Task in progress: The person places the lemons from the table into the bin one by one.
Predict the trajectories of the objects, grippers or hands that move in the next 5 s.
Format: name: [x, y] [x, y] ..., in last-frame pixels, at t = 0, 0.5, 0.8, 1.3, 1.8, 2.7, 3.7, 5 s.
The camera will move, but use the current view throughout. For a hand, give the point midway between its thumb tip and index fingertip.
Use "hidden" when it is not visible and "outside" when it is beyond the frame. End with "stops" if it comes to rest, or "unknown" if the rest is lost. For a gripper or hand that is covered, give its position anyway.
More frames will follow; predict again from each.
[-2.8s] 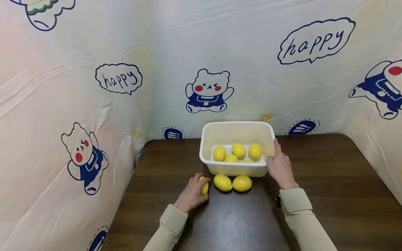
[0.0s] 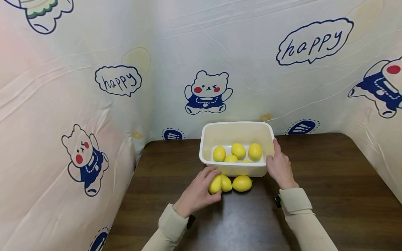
yellow lemon: [215, 184] [214, 179] [214, 177] [210, 171] [207, 167] [209, 159] [208, 153] [210, 151]
left hand: [215, 183] [214, 179] [213, 177] [210, 170] [208, 166] [208, 158] [207, 151] [209, 151]

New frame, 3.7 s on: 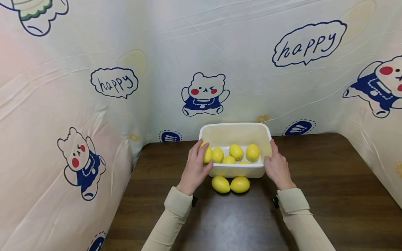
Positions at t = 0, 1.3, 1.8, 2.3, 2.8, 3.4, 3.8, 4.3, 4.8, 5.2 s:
yellow lemon: [206, 154] [208, 152] [213, 162] stops
left hand: [205, 153] [207, 153] [206, 153] [205, 156] [206, 158] [207, 162] [210, 170] [214, 180] [214, 184] [216, 185]

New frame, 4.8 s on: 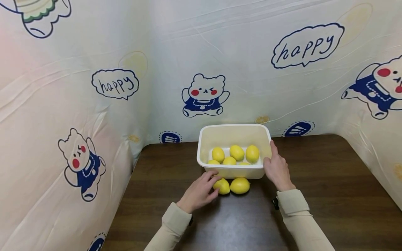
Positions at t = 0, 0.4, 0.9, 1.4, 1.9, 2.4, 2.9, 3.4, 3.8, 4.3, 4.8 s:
yellow lemon: [221, 186] [221, 186] [221, 186] [222, 186] [221, 188] [222, 190] [221, 192] [221, 193] stops
left hand: [214, 184] [216, 185] [218, 188] [218, 189] [216, 189] [218, 192] [216, 194] [216, 196] stops

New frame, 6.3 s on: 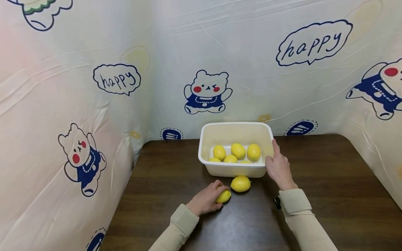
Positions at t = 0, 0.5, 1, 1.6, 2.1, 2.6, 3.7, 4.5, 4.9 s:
yellow lemon: [223, 195] [223, 195] [222, 195] [222, 195] [222, 194] [223, 193] [229, 194] [231, 192] [231, 192]
left hand: [220, 197] [221, 197] [220, 197] [220, 197] [220, 196] [221, 196] [227, 198] [228, 196] [229, 194]

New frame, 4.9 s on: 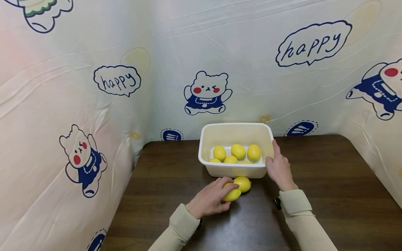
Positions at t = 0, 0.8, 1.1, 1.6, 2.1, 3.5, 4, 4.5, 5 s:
yellow lemon: [231, 192] [231, 187] [231, 185] [231, 181] [232, 178] [229, 162] [233, 163] [235, 160] [237, 159]
left hand: [229, 195] [228, 189] [228, 187] [229, 184] [231, 181] [227, 165] [230, 165] [232, 162] [235, 161]

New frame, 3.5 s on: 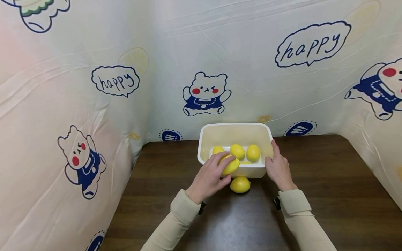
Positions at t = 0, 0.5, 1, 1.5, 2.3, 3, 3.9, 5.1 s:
yellow lemon: [229, 165] [233, 165] [235, 162] [237, 161] [238, 160] [236, 156] [238, 157] [247, 155]
left hand: [227, 167] [230, 167] [232, 164] [235, 163] [235, 162] [233, 160] [235, 160] [236, 169]

